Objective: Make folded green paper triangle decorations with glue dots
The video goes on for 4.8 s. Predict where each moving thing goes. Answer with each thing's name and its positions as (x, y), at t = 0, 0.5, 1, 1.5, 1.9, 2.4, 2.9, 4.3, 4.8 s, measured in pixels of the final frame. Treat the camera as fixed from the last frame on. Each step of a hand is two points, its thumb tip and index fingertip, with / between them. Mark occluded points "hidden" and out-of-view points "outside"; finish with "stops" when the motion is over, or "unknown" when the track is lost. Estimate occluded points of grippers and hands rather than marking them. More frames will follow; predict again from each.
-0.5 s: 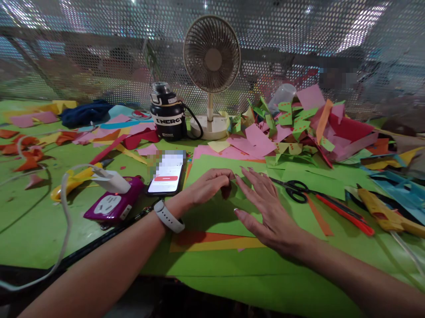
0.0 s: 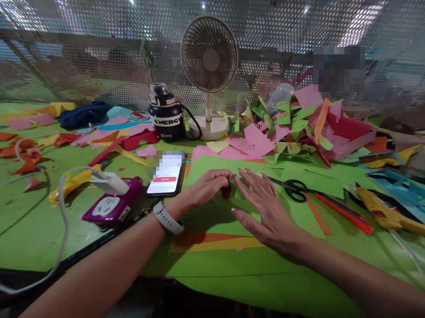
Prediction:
small folded green paper triangle: (234, 188) (241, 185) (242, 185) (244, 188) (243, 190) (248, 175) (243, 177) (232, 168) (230, 165)
yellow hot glue gun: (379, 208) (379, 208) (379, 208) (379, 208) (379, 208) (379, 208) (379, 208) (410, 177) (273, 182)
left hand: (229, 185)/(231, 194) (240, 194)/(232, 192) (242, 190)/(233, 192) (242, 187)/(231, 193) (241, 186)/(230, 196) (225, 154)/(220, 179) (242, 182)/(236, 182) (231, 170)/(221, 169) (234, 172)/(227, 173)
right hand: (233, 213)/(230, 177) (249, 191)/(236, 172) (249, 190)/(234, 175) (250, 188)/(236, 174) (248, 187)/(238, 176) (258, 176)/(251, 167) (253, 177)/(249, 172) (383, 181)/(364, 181) (254, 190)/(252, 193)

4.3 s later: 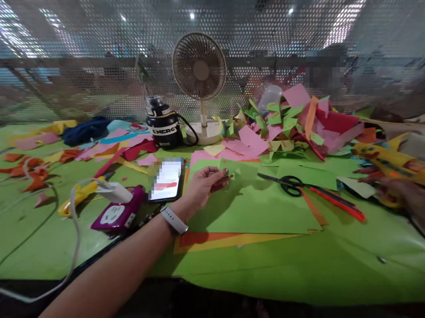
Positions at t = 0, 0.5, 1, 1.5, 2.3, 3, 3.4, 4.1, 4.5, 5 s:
yellow hot glue gun: (392, 163) (266, 178) (263, 177) (262, 177) (261, 177) (262, 178) (262, 178) (261, 179) (265, 184) (376, 194)
left hand: (227, 171)/(218, 171) (229, 173)/(223, 174) (230, 174)/(225, 176) (231, 174)/(225, 176) (232, 175)/(226, 176) (232, 175)/(226, 177) (232, 175)/(226, 177) (233, 177)/(226, 178) (231, 172)/(224, 173) (229, 173)/(222, 170)
right hand: (369, 170)/(354, 172) (247, 187)/(248, 191) (244, 187)/(252, 192) (244, 189)/(251, 193) (244, 188)/(255, 194) (243, 187)/(253, 195) (245, 185)/(255, 196) (245, 188)/(251, 194) (263, 191)/(270, 191) (374, 210)/(370, 198)

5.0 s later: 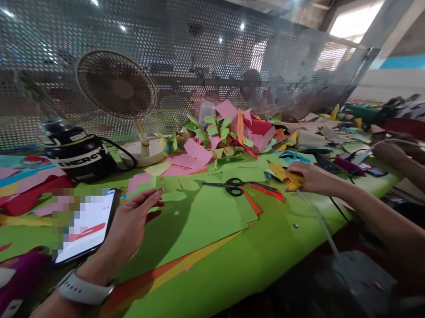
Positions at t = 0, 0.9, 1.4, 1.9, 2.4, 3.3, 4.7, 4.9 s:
small folded green paper triangle: (161, 185) (169, 190) (169, 190) (177, 192) (177, 193) (178, 194) (174, 195) (175, 195)
left hand: (166, 192)/(161, 191) (172, 197)/(170, 199) (172, 197)/(170, 201) (175, 199)/(172, 200) (183, 200)/(179, 203) (184, 202)/(180, 206) (181, 202)/(178, 204) (182, 201)/(179, 203)
right hand: (288, 188)/(284, 180) (188, 177)/(185, 170) (178, 177)/(181, 170) (196, 161)/(190, 164) (188, 187)/(188, 188) (189, 164)/(180, 165) (182, 199)/(174, 193) (182, 202)/(175, 194)

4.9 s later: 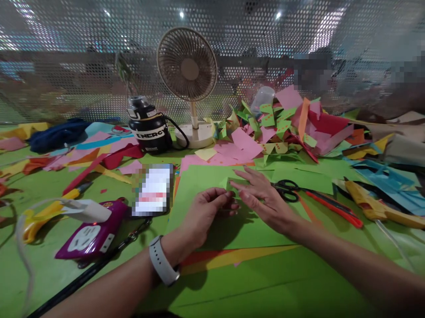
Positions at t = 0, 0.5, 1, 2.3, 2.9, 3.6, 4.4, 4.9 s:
small folded green paper triangle: (229, 186) (229, 185) (228, 185) (233, 187) (235, 188) (232, 188) (238, 186) (231, 184)
right hand: (239, 197)/(228, 185) (241, 197)/(229, 182) (241, 200)/(228, 184) (241, 188)/(235, 184) (243, 186)/(236, 173) (241, 189)/(234, 170) (248, 180)/(240, 167) (357, 193)/(335, 178)

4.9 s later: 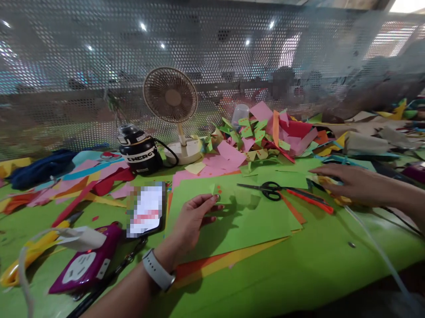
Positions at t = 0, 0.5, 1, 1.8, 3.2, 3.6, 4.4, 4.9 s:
yellow hot glue gun: (334, 188) (334, 189) (352, 168) (252, 192) (250, 193) (250, 193) (250, 195) (251, 205)
right hand: (323, 183)/(307, 174) (347, 198)/(331, 186) (354, 186)/(353, 174) (246, 204)/(254, 214) (244, 204)/(248, 209) (243, 206)/(247, 209) (242, 208)/(246, 211) (260, 213)/(256, 207)

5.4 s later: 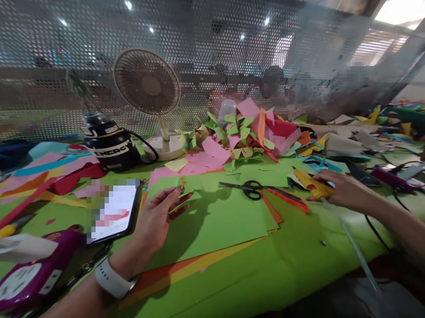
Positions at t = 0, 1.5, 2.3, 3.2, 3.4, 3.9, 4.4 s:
small folded green paper triangle: (184, 185) (190, 188) (191, 189) (189, 187) (190, 189) (187, 190) (192, 189)
left hand: (184, 190)/(181, 189) (190, 191)/(189, 196) stops
right hand: (306, 192)/(310, 185) (203, 169)/(207, 163) (205, 168)/(199, 164) (220, 165)/(203, 164) (214, 177)/(199, 171) (201, 204)/(189, 188) (204, 196)/(194, 175)

